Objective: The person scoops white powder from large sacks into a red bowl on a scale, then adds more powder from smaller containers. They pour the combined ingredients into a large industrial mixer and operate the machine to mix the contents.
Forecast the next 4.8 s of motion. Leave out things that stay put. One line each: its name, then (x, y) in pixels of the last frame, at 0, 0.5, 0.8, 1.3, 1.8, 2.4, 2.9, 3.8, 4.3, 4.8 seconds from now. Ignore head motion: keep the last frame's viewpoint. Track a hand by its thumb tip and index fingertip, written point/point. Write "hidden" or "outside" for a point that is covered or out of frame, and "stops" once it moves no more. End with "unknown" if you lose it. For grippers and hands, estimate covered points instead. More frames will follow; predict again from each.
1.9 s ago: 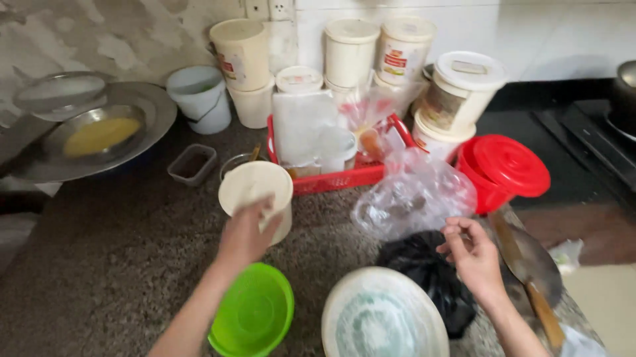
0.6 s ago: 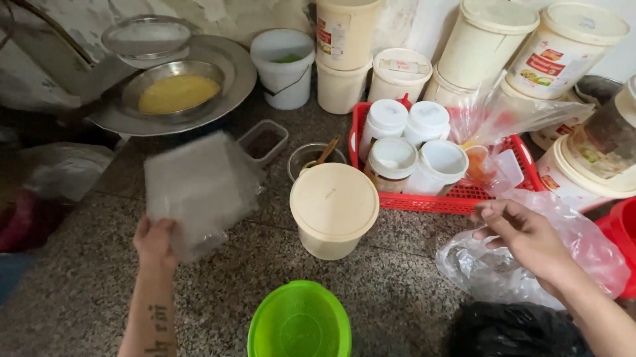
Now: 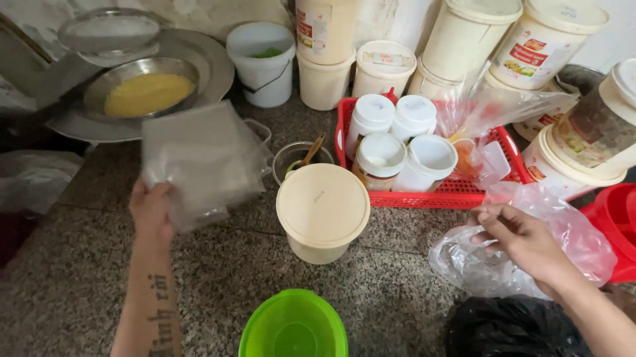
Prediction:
stack of clear plastic bags: (201, 164) (223, 181) stops
open jar with brown label and white powder: (379, 162) (379, 162) (379, 162) (385, 158) (446, 175) (418, 307) (434, 306) stops
large open white jar: (426, 164) (426, 164) (426, 164) (431, 161) (559, 169) (574, 302) (529, 250) outside outside outside
white jar with yellow and green label: (370, 121) (370, 121) (370, 121) (370, 121) (370, 121) (370, 121) (371, 131) (385, 158) outside outside
round white jar lid: (374, 109) (374, 109) (374, 109) (374, 109) (374, 109) (374, 109) (376, 111) (400, 126) outside outside
left hand: (171, 185)/(161, 170) (213, 148)/(183, 124) (362, 133)/(352, 130) (367, 154)/(363, 150) (407, 152)/(395, 158) (406, 273)/(384, 264) (384, 128)/(370, 106) (407, 155)/(389, 51) outside outside
right hand: (482, 216)/(472, 215) (458, 196)/(456, 178) (443, 167)/(456, 170) (443, 169)/(443, 177) (601, 197)/(574, 194) (624, 323)/(606, 332) (582, 281)/(556, 280) outside outside outside

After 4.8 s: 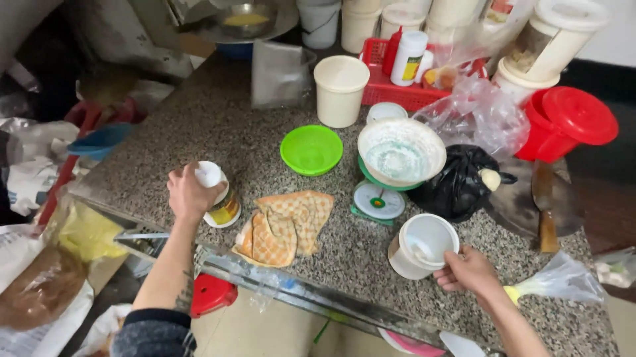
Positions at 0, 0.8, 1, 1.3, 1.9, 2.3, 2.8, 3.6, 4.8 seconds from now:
large open white jar: (423, 246) hidden hidden hidden (442, 256) (442, 256) (426, 286) (418, 282) (432, 258)
large white plastic spoon: (421, 255) hidden hidden hidden hidden hidden (424, 279) (404, 281) (402, 251)
left hand: (225, 184)/(195, 165) outside outside outside (349, 258)/(334, 222) (370, 246)/(369, 227) (413, 286)/(407, 269) (405, 281)/(408, 271) (353, 249)/(367, 244)
right hand: (448, 257)/(462, 245) (152, 193)/(160, 186) outside/(1, 287) outside (354, 194)/(322, 197) (443, 245)/(486, 213) (405, 302)/(459, 272) (402, 310)/(442, 258) (406, 278)/(458, 236)

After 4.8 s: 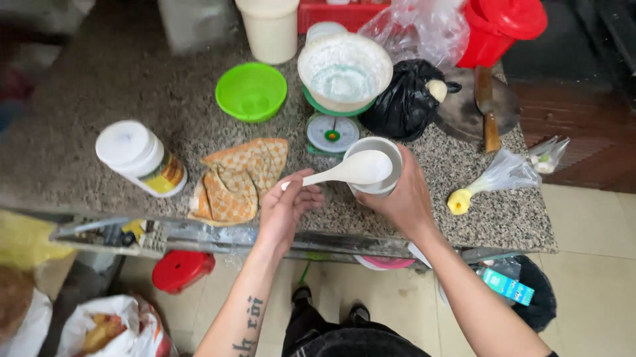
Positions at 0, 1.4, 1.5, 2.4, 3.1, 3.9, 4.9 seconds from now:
large open white jar: (373, 169) (367, 178) (368, 179) (366, 173) (364, 173) (368, 177) (351, 177)
large white plastic spoon: (346, 172) (313, 63) (313, 63) (309, 65) (313, 74) (306, 73) (325, 152)
left hand: (297, 179)/(311, 173) (294, 60)/(303, 55) (294, 59)/(302, 55) (257, 63)/(271, 58) (286, 79)/(298, 71) (279, 72)/(286, 66) (298, 139)/(311, 139)
right hand: (353, 196)/(397, 145) (349, 190)/(400, 154) (350, 190)/(400, 155) (348, 185)/(401, 151) (344, 190)/(395, 152) (350, 191)/(401, 155) (329, 193)/(379, 155)

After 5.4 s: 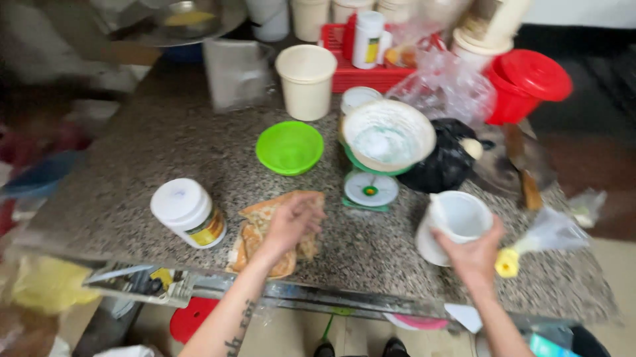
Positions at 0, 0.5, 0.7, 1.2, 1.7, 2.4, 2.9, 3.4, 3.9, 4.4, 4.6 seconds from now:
open jar with brown label and white powder: (358, 101) (358, 101) (358, 101) (363, 101) (337, 99) (344, 220) (440, 248) (471, 235) (486, 243) stops
large open white jar: (454, 227) (470, 203) (481, 193) stops
white jar with yellow and green label: (189, 214) (189, 214) (189, 214) (189, 214) (189, 214) (189, 214) (189, 214) (199, 212) (250, 196) (390, 262) (382, 259)
round white jar lid: (178, 200) (178, 200) (178, 200) (178, 200) (178, 200) (178, 200) (178, 200) (187, 193) (254, 189) (392, 264) (381, 260)
large white plastic spoon: (436, 207) (467, 182) (472, 179) stops
left hand: (310, 210)/(318, 195) (193, 193)/(177, 175) (247, 161)/(239, 148) (353, 104)/(343, 116) (328, 102)/(329, 108) (340, 222)/(326, 221) (379, 228)/(358, 213) (214, 205)/(159, 174) (286, 209)/(236, 150) (390, 293)/(411, 239) (382, 292)/(384, 235)
right hand: (435, 227)/(492, 211) (457, 204)/(529, 196) (420, 223)/(443, 217) (366, 290)/(384, 250) (359, 284)/(383, 245) (371, 262)/(400, 221) (419, 262)/(463, 227) (451, 239)/(511, 219) (465, 255)/(528, 264) (380, 293)/(404, 237) (369, 285)/(390, 236)

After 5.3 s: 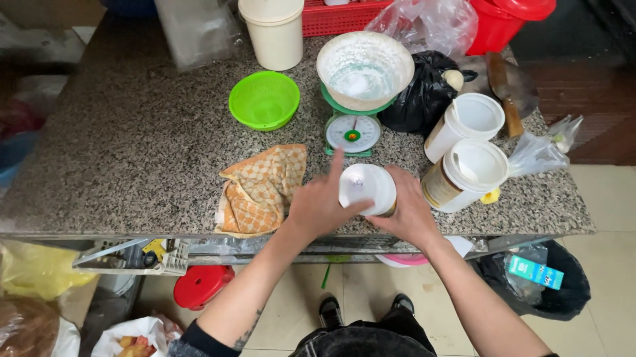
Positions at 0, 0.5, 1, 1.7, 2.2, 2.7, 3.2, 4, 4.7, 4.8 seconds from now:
white jar with yellow and green label: (370, 192) (385, 190) (391, 202) (393, 199) (387, 196) (400, 169) (406, 144) (392, 181) (381, 183) (377, 184)
round white jar lid: (364, 187) (331, 184) (334, 194) stops
small translucent plastic spoon: hidden (386, 185) (386, 194) (377, 185) (366, 196) (380, 160) (360, 82) (366, 74) (360, 179) (365, 183)
left hand: (374, 198)/(340, 148) (350, 180)/(319, 163) (372, 197)/(372, 196) (361, 191)/(356, 192) (354, 195)/(356, 205) (345, 168)/(346, 169) (329, 94)/(331, 102) (351, 84)/(348, 87) (353, 180)/(348, 182) (358, 182)/(355, 188)
right hand: (367, 216)/(382, 168) (370, 218)/(400, 168) (374, 229)/(405, 177) (379, 229)/(411, 175) (380, 229)/(403, 176) (381, 198)/(418, 148) (385, 165)/(432, 120) (378, 199)/(411, 159) (373, 211)/(399, 161) (369, 212)/(391, 160)

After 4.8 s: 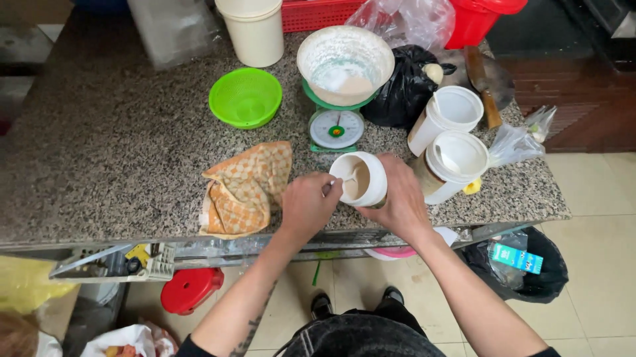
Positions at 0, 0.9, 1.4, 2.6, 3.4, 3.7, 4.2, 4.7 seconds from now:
white jar with yellow and green label: (359, 180) (377, 152) (372, 173) (375, 180) (371, 177) (389, 177) (375, 173) (361, 169)
round white jar lid: (314, 192) (314, 192) (314, 192) (314, 192) (314, 192) (324, 189) (325, 154) (368, 131)
small translucent plastic spoon: (347, 179) (349, 136) (326, 63) (320, 56) (361, 172) (380, 170) (366, 168) hidden
left hand: (340, 179)/(338, 185) (316, 139)/(320, 146) (295, 68)/(299, 77) (291, 60)/(297, 68) (334, 162)/(340, 157) (326, 223)/(329, 180) (306, 158)/(278, 145) (359, 174)/(337, 171)
right hand: (352, 208)/(372, 156) (354, 176)/(393, 127) (355, 193)/(390, 148) (357, 199)/(391, 156) (351, 200)/(390, 154) (370, 202)/(405, 155) (370, 197)/(381, 152) (361, 199)/(364, 150)

